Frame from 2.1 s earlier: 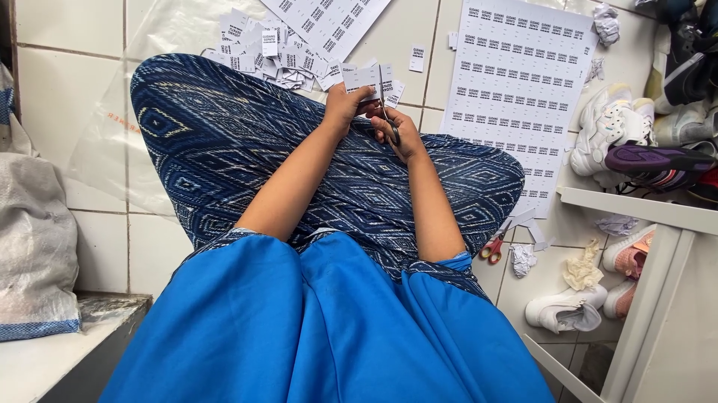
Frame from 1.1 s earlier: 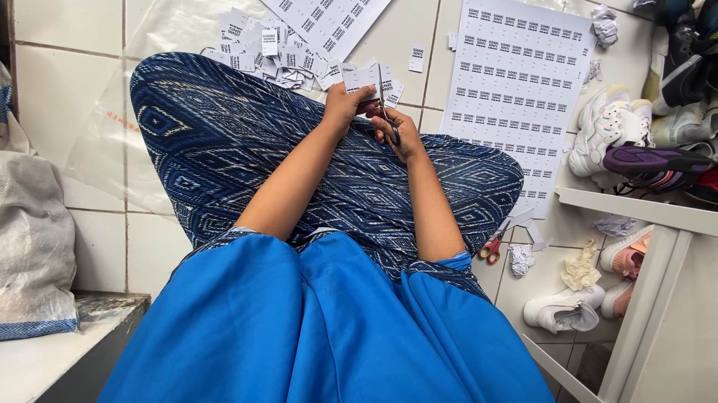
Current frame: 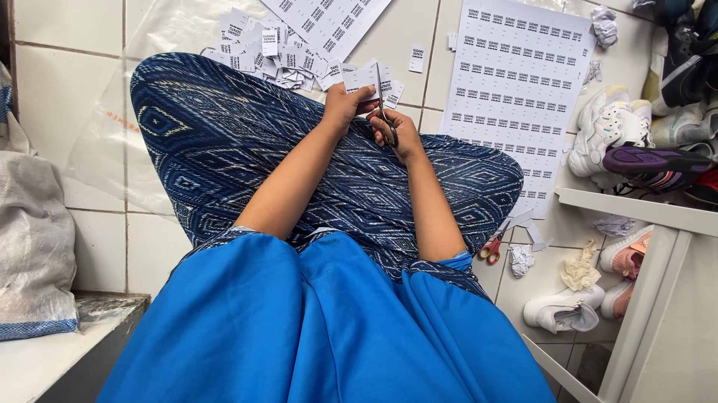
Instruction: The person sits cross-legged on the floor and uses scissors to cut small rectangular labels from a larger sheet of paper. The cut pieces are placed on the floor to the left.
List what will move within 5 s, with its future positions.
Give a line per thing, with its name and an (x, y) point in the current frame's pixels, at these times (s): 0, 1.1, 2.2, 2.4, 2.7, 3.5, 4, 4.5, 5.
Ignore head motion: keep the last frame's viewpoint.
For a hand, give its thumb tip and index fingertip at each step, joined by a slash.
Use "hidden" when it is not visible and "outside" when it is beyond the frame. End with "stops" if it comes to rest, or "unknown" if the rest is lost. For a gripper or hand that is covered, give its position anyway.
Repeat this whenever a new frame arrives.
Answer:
black-handled scissors: (383, 109) (384, 108) (385, 108) (385, 108) (386, 108) (395, 100) (398, 102) (438, 105) (435, 103)
left hand: (377, 86)/(371, 88) (379, 94)/(373, 96) (377, 98)/(374, 100) (378, 98)/(374, 99) (380, 101)/(377, 103) (358, 82)/(360, 87) (355, 85)/(354, 72) (350, 80)/(347, 73) (351, 80)/(347, 75)
right hand: (369, 116)/(370, 115) (370, 114)/(370, 116) (370, 114)/(372, 119) (370, 113)/(372, 119) (372, 110)/(374, 118) (374, 108)/(379, 109) (377, 111)/(382, 108) (418, 99)/(425, 99) (415, 100)/(422, 99)

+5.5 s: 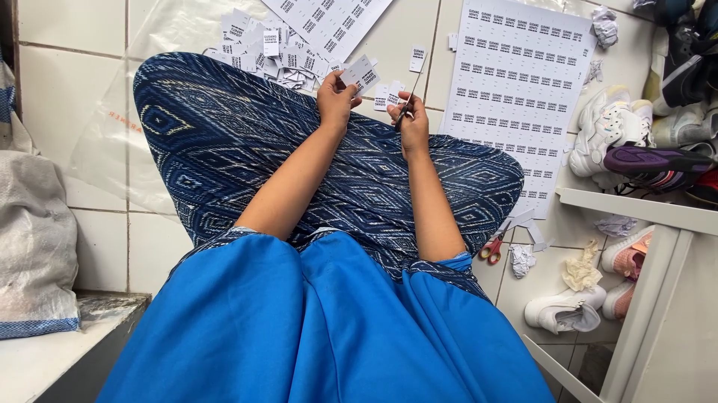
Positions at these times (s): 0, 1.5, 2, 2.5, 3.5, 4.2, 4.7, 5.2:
black-handled scissors: (409, 100) (381, 109) stops
small strip of printed labels: (360, 75) (371, 79) (372, 80) (372, 80) (372, 80) stops
left hand: (356, 86)/(349, 73) (370, 89)/(360, 69) (371, 91)/(363, 71) (372, 90)/(363, 71) (372, 89)/(363, 72) (373, 91)/(364, 74) stops
right hand: (390, 105)/(399, 93) (368, 121)/(367, 117) (369, 120)/(366, 116) (370, 118)/(367, 117) (370, 119)/(368, 117) stops

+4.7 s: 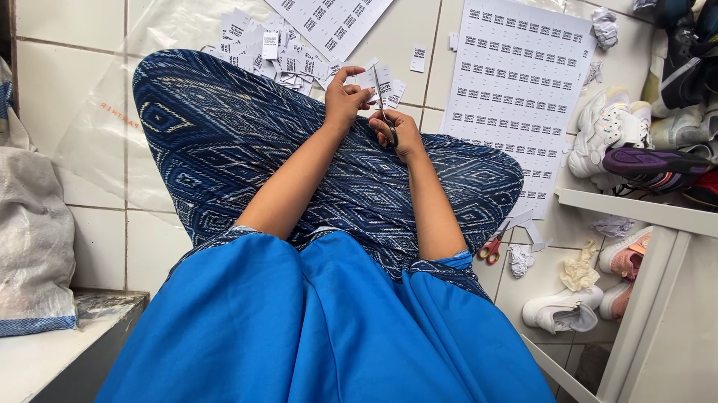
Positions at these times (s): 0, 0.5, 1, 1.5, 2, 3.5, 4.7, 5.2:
black-handled scissors: (383, 109) (384, 108) (384, 108) (385, 108) (400, 104) (400, 91) (399, 90) (429, 91)
small strip of printed labels: (372, 82) (373, 85) (372, 87) (369, 88) (299, 42) hidden hidden hidden
small bunch of cut labels: (394, 94) (394, 94) (394, 94) (394, 94) (394, 94) (386, 108) (380, 84) hidden
left hand: (372, 92)/(365, 73) (375, 94)/(368, 76) (376, 97)/(370, 79) (377, 99)/(371, 81) (303, 51)/(288, 36) (376, 114)/(377, 95) (374, 89)/(371, 81) (362, 83)/(356, 58)
right hand: (368, 119)/(372, 121) (369, 117)/(372, 120) (369, 117)/(369, 115) (368, 118)/(375, 124) (381, 106)/(384, 109) (387, 105)/(403, 97) (384, 103)/(396, 86) (405, 91)/(420, 93)

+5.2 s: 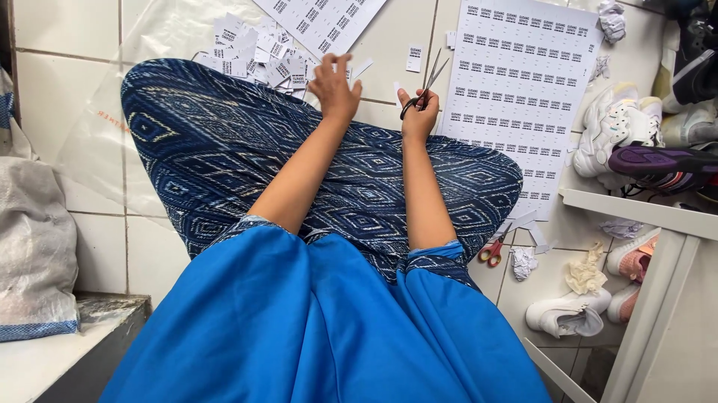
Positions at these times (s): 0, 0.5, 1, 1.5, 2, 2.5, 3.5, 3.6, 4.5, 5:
black-handled scissors: (425, 90) (429, 91) (428, 87) (428, 87) (426, 88) (419, 83) (508, 47) (526, 30) (436, 96) (391, 115)
partly cut label sheet: (320, 20) (320, 20) (320, 20) (320, 20) outside outside (423, 9) (425, 18) (403, 10) (386, 20)
small cut paper label: (414, 58) (390, 66) (368, 74) hidden hidden hidden hidden hidden hidden hidden
left hand: (358, 82)/(350, 57) (396, 99)/(416, 48) (363, 65)/(374, 64) (319, 21)/(280, 12) outside (317, 8)/outside (322, 12)/outside (320, 11)/outside (359, 39)/(359, 15) (359, 71)/(355, 38)
right hand: (401, 90)/(417, 92) (407, 93)/(420, 93) (406, 91)/(418, 89) (407, 92)/(418, 89) (406, 95)/(418, 92) (396, 88)/(409, 88) (473, 48)/(503, 33) (489, 36)/(521, 14) (412, 104)/(420, 94) (375, 138)/(386, 132)

